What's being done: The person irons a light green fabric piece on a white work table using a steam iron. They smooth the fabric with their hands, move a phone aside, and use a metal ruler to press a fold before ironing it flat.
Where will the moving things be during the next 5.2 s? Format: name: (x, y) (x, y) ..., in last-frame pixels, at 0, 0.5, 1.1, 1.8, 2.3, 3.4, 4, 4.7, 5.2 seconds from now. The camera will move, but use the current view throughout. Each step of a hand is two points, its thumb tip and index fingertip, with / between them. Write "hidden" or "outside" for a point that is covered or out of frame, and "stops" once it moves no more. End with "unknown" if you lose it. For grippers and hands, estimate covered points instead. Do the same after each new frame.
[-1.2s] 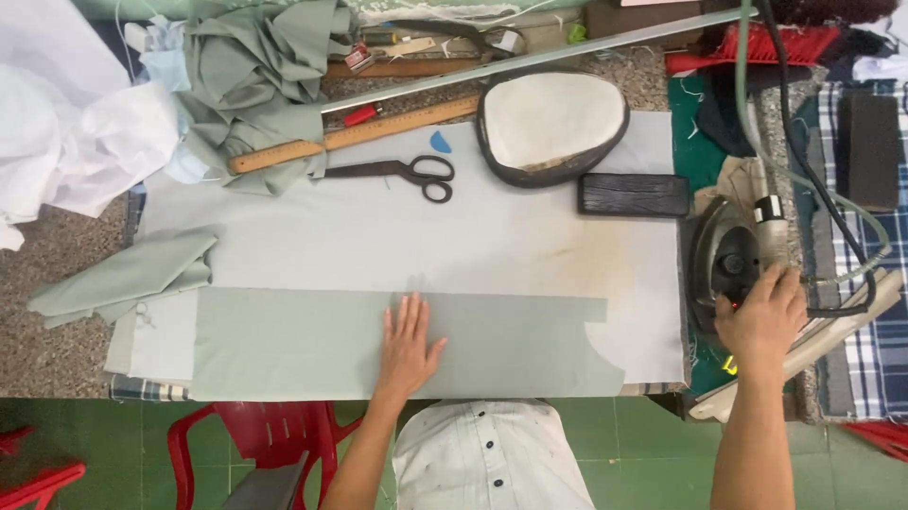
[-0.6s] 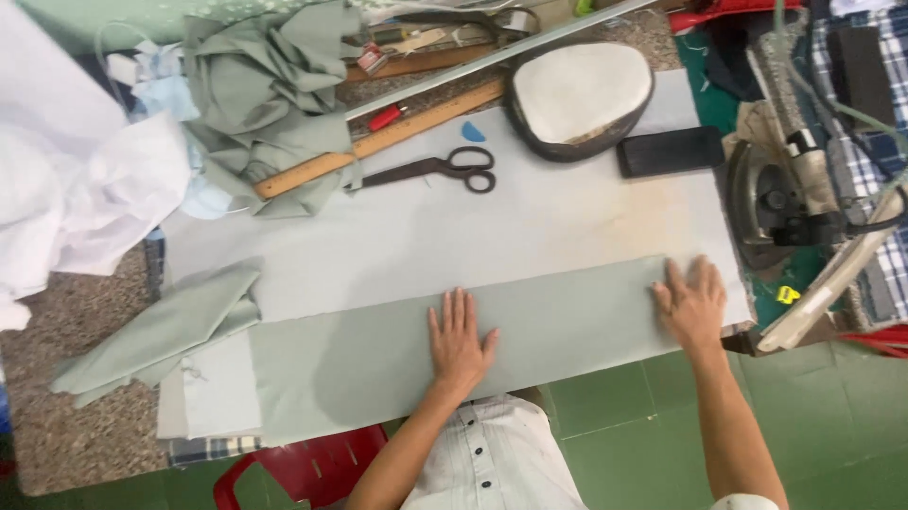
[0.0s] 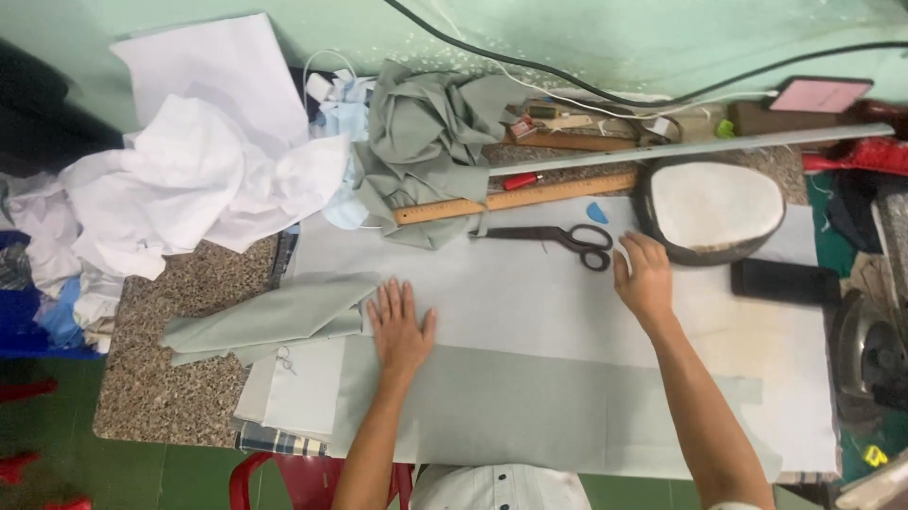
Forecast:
long metal ruler: (667, 150) (646, 168) (626, 218) (571, 255) (659, 367) (568, 451) (558, 387) (564, 378) (563, 377)
light green fabric piece: (270, 319) (270, 319) (257, 328) (242, 252) (244, 234) (395, 230) stops
light green fabric scrap: (421, 194) (421, 194) (380, 246) (367, 167) stops
wooden ruler: (514, 198) (514, 198) (521, 218) stops
left hand: (434, 313)/(406, 285) (427, 308)/(402, 282) (324, 324)/(316, 313) (341, 347)/(339, 335) (258, 282)/(264, 284) (450, 451)/(429, 419) (449, 396)/(438, 363) (480, 398)/(464, 365) (485, 393)/(468, 360)
right hand: (618, 251)/(621, 239) (567, 175)/(570, 162) (589, 226)/(572, 209) (530, 261)/(547, 243) (619, 363)/(637, 341) (711, 489)/(706, 453) (688, 415)/(689, 387) (771, 421)/(782, 402) (782, 430)/(791, 404)

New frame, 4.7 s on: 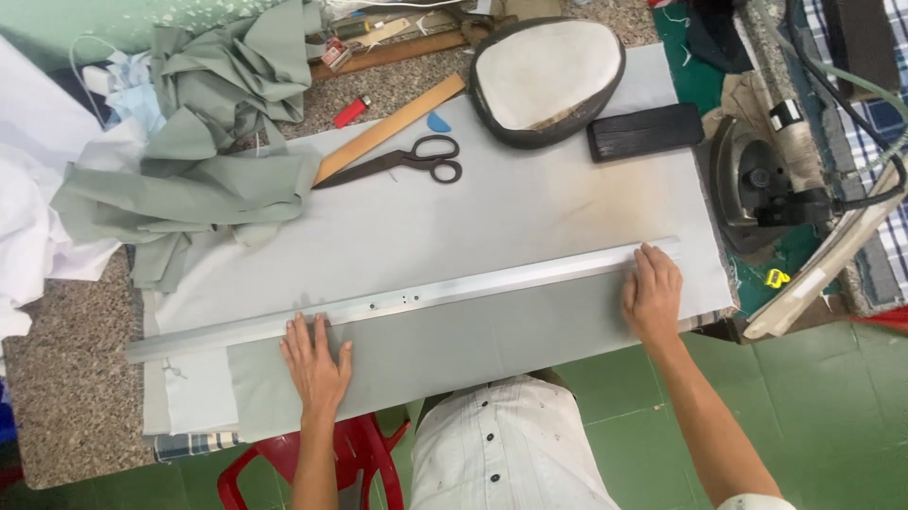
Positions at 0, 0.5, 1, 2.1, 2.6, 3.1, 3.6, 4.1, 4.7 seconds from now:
long metal ruler: (423, 296) (420, 295) (419, 297) (407, 302) (407, 304) (413, 302) (412, 276) stops
left hand: (348, 341)/(322, 315) (349, 335)/(323, 309) (350, 334)/(321, 310) (342, 335)/(313, 319) (345, 334)/(313, 315) (343, 339)/(311, 322) (344, 318)/(308, 299) (366, 308)/(332, 285) (359, 310)/(327, 290)
right hand: (630, 273)/(634, 251) (642, 279)/(649, 250) (635, 279)/(646, 256) (563, 298)/(572, 274) (565, 299)/(573, 275) (575, 294)/(590, 271) (582, 264)/(592, 240) (574, 272)/(591, 244) (575, 277)/(590, 248)

